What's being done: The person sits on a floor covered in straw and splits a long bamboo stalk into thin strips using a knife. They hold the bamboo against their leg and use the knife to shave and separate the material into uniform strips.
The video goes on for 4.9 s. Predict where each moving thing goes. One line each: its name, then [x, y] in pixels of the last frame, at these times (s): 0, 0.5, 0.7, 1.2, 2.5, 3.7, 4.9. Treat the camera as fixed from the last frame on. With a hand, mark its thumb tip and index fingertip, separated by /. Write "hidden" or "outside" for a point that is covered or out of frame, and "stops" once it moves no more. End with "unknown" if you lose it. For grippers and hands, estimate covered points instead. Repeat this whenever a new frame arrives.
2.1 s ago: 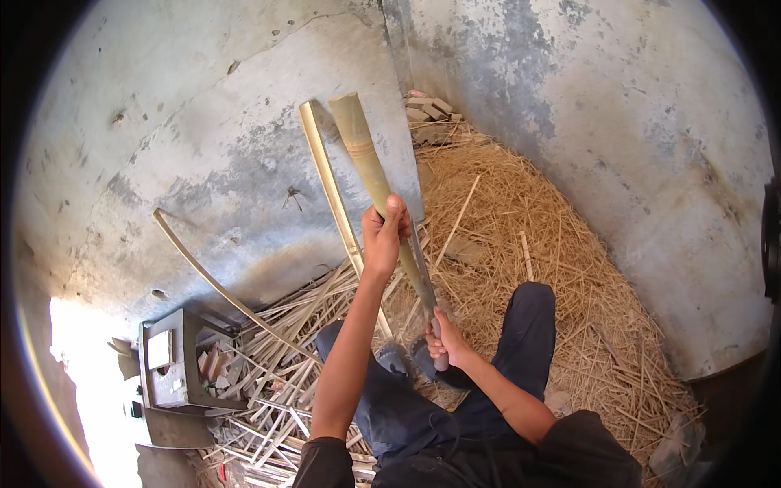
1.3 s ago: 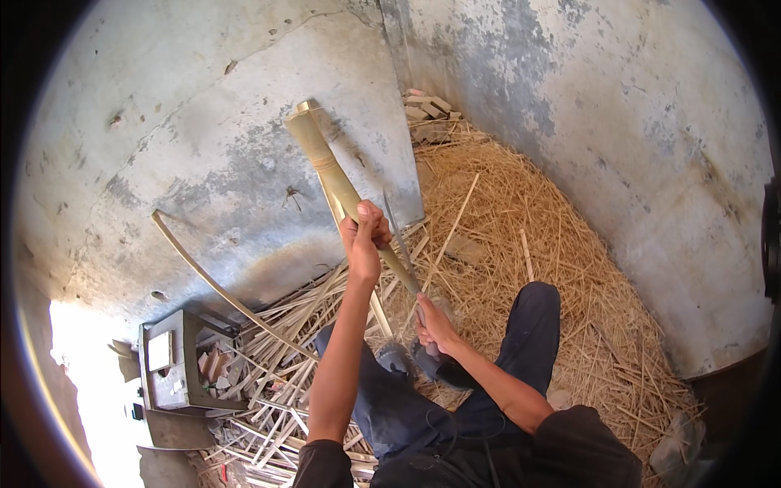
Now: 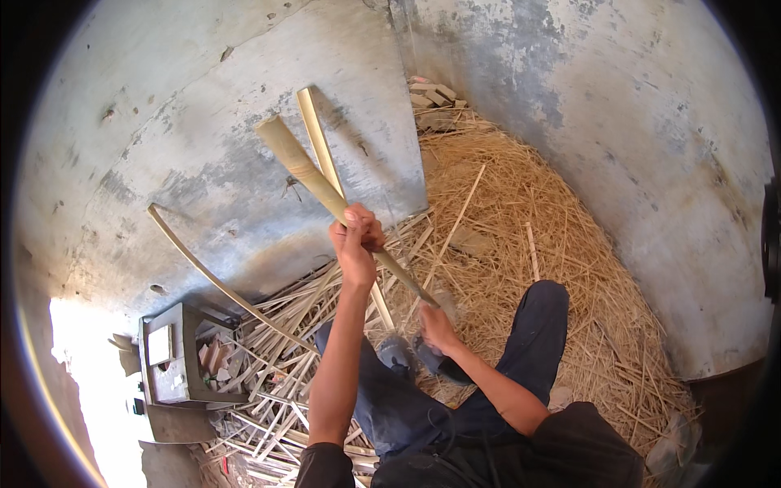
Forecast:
split bamboo stalk: [359, 228] [349, 238] [346, 237] [342, 240] [341, 241] [326, 255] [315, 257]
long machete: [422, 299] [420, 289] [399, 267] [428, 298] [421, 313] [444, 328] [447, 329]
left hand: [344, 208]/[360, 235] [333, 218]/[352, 242] [333, 218]/[351, 241] [322, 217]/[342, 242] [325, 220]/[345, 244] [297, 235]/[322, 257] [283, 235]/[306, 256]
right hand: [422, 302]/[425, 324] [427, 303]/[429, 325] [411, 290]/[414, 316] [434, 306]/[437, 329] [408, 323]/[416, 327] [445, 352]/[446, 354] [450, 352]/[450, 351]

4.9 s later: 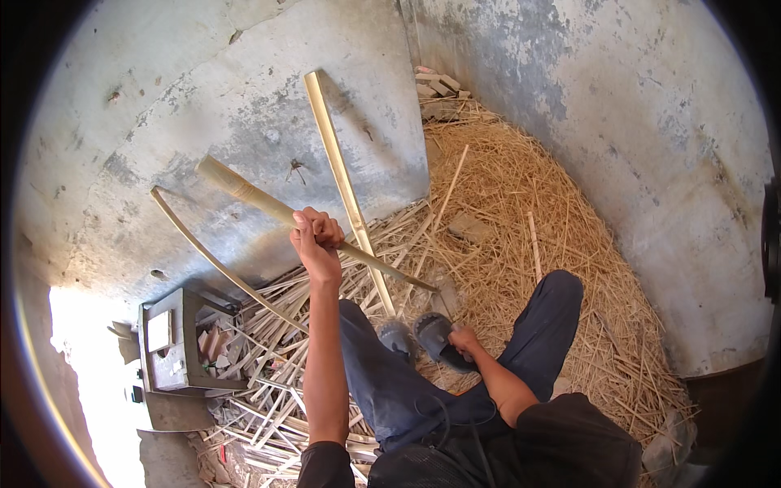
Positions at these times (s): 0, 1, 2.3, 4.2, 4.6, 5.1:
split bamboo stalk: [322, 234] [309, 241] [323, 238] [318, 256] [322, 245] [324, 245]
long machete: [449, 315] [465, 318] [411, 283] [431, 301] [428, 310] [422, 301]
left hand: [291, 211]/[313, 234] [272, 221]/[297, 242] [302, 224]/[319, 246] [323, 249]/[319, 272] [328, 226]/[329, 260] [329, 225]/[329, 257]
right hand: [451, 338]/[451, 337] [470, 336]/[472, 342] [430, 332]/[437, 328] [433, 323]/[434, 327] [422, 325]/[424, 328] [424, 325]/[427, 328]

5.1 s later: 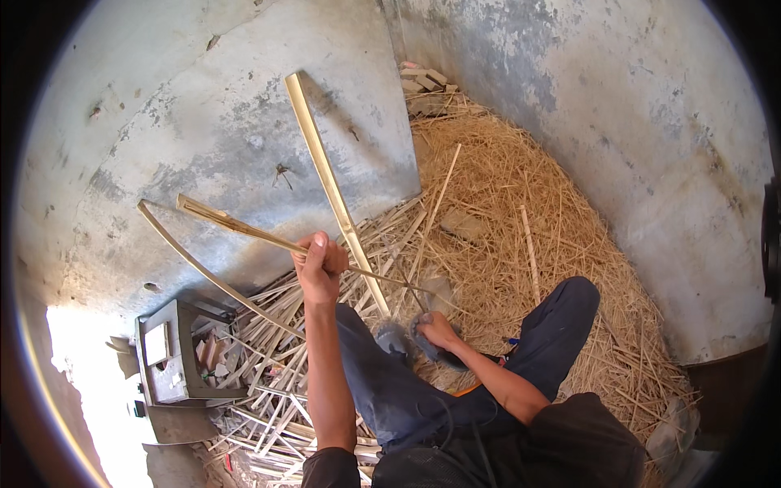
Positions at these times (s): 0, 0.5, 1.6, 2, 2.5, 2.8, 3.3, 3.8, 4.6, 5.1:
split bamboo stalk: [312, 254] [301, 261] [295, 316] [294, 314] [292, 317] [291, 321] [296, 337] [362, 329] [426, 274] [411, 280]
long machete: [417, 301] [440, 304] [462, 308] [457, 310] [473, 314] [477, 305] [481, 305] [472, 308] stops
left hand: [316, 233]/[318, 265] [297, 240]/[303, 272] [270, 301]/[285, 326] [276, 300]/[284, 324] [270, 304]/[283, 325] [271, 307]/[285, 330] [189, 394]/[218, 403] [206, 422]/[222, 424] [385, 397]/[372, 377] [405, 322]/[396, 313]
right hand: [420, 325]/[423, 329] [444, 335]/[446, 338] [475, 319]/[494, 334] [471, 317]/[488, 336] [483, 318]/[492, 338] [482, 315]/[494, 328] [490, 317]/[498, 306] [468, 256]/[457, 233] [445, 249]/[448, 234] [489, 253]/[491, 242]

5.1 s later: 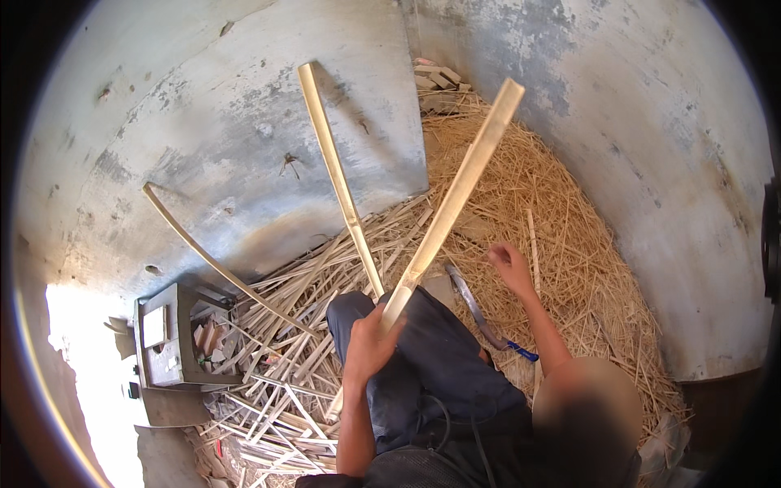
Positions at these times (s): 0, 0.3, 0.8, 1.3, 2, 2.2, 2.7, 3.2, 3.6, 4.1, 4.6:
split bamboo stalk: [411, 278] [406, 270] [417, 266] [414, 263] [401, 259] [395, 257] [394, 258] [402, 260] [431, 270] stops
small blue-handled knife: [522, 351] [522, 351] [512, 346] [511, 348] [519, 350] [515, 341] [509, 273] [509, 277] [464, 305] [440, 312] [439, 304]
left hand: [403, 320]/[395, 310] [404, 333]/[399, 323] [411, 341]/[407, 330] [407, 342]/[403, 331] [395, 340]/[391, 331] [393, 340]/[389, 332] [392, 341]/[387, 333] [397, 339]/[390, 329] [421, 343]/[413, 337] [425, 339]/[413, 334] [423, 331]/[408, 344]
right hand: [491, 255]/[494, 244] [521, 340]/[525, 342] [515, 352]/[523, 340] [512, 353]/[515, 353] [517, 345]/[521, 344] [514, 331]/[514, 333] [517, 270]/[521, 265] [524, 252]/[515, 254] [451, 319]/[463, 295] [434, 325]/[444, 302] [433, 319]/[445, 294]

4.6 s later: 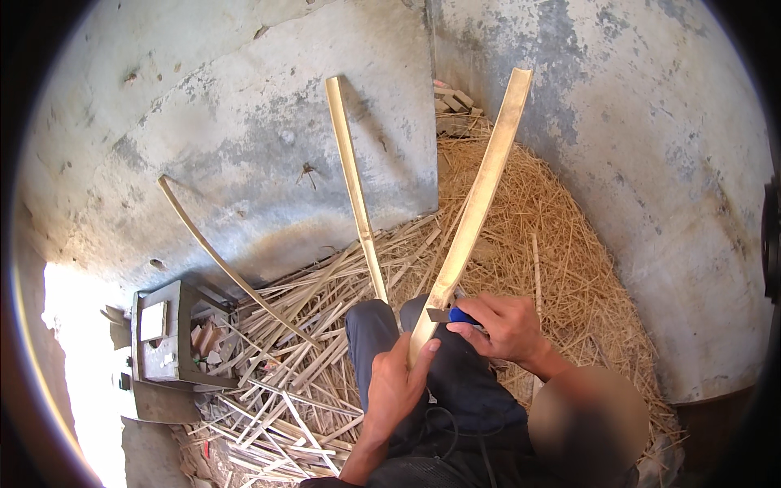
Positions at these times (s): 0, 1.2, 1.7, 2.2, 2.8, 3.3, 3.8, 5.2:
split bamboo stalk: [445, 284] [439, 286] [462, 289] [460, 281] [457, 284] [456, 287] [450, 291] [421, 303]
small blue-handled knife: [456, 315] [511, 276] [498, 280] [505, 287] [474, 319] [466, 317] [465, 312] [539, 233]
left hand: [437, 341]/[420, 354] [425, 353]/[413, 360] [438, 352]/[419, 353] [445, 339]/[430, 328] [437, 336]/[443, 340] [439, 337]/[434, 344] [433, 341]/[427, 350] [407, 362]/[393, 372]
right hand: [448, 330]/[460, 306] [497, 277]/[500, 261] [466, 291]/[462, 282] [465, 304]/[466, 289] [465, 333]/[466, 305] [459, 330]/[466, 303] [458, 324]/[466, 299] [528, 231]/[529, 230]

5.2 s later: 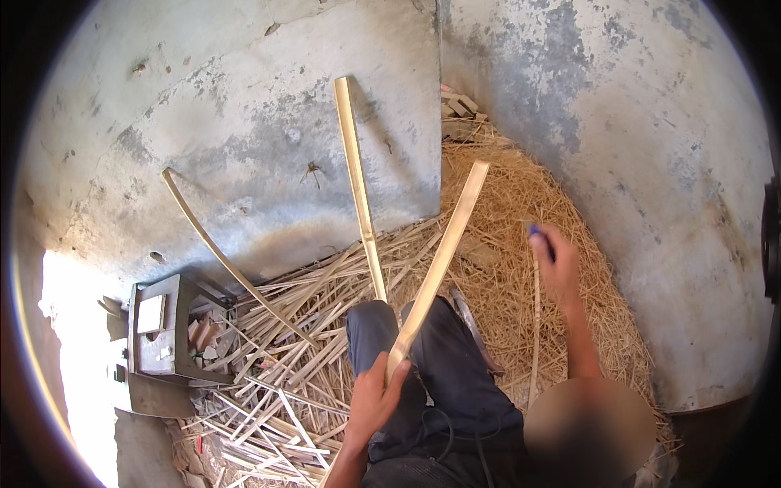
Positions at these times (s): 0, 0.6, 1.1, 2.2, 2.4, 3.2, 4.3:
split bamboo stalk: [422, 305] [459, 296] [452, 295] [439, 345] [430, 325] [445, 303] [437, 347]
small blue-handled knife: [541, 239] [463, 330] [462, 322] [590, 198] [541, 256] [459, 322] [575, 204]
left hand: [407, 363]/[392, 372] [443, 348]/[429, 355] [436, 345]/[425, 354] [413, 394]/[401, 401] [414, 371]/[397, 381] [434, 348]/[413, 358] [410, 398]/[392, 404]
right hand: [530, 237]/[531, 236] [456, 342]/[467, 319] [456, 333]/[465, 311] [579, 185]/[579, 185] [530, 251]/[531, 243] [454, 331]/[463, 315] [564, 197]/[564, 200]

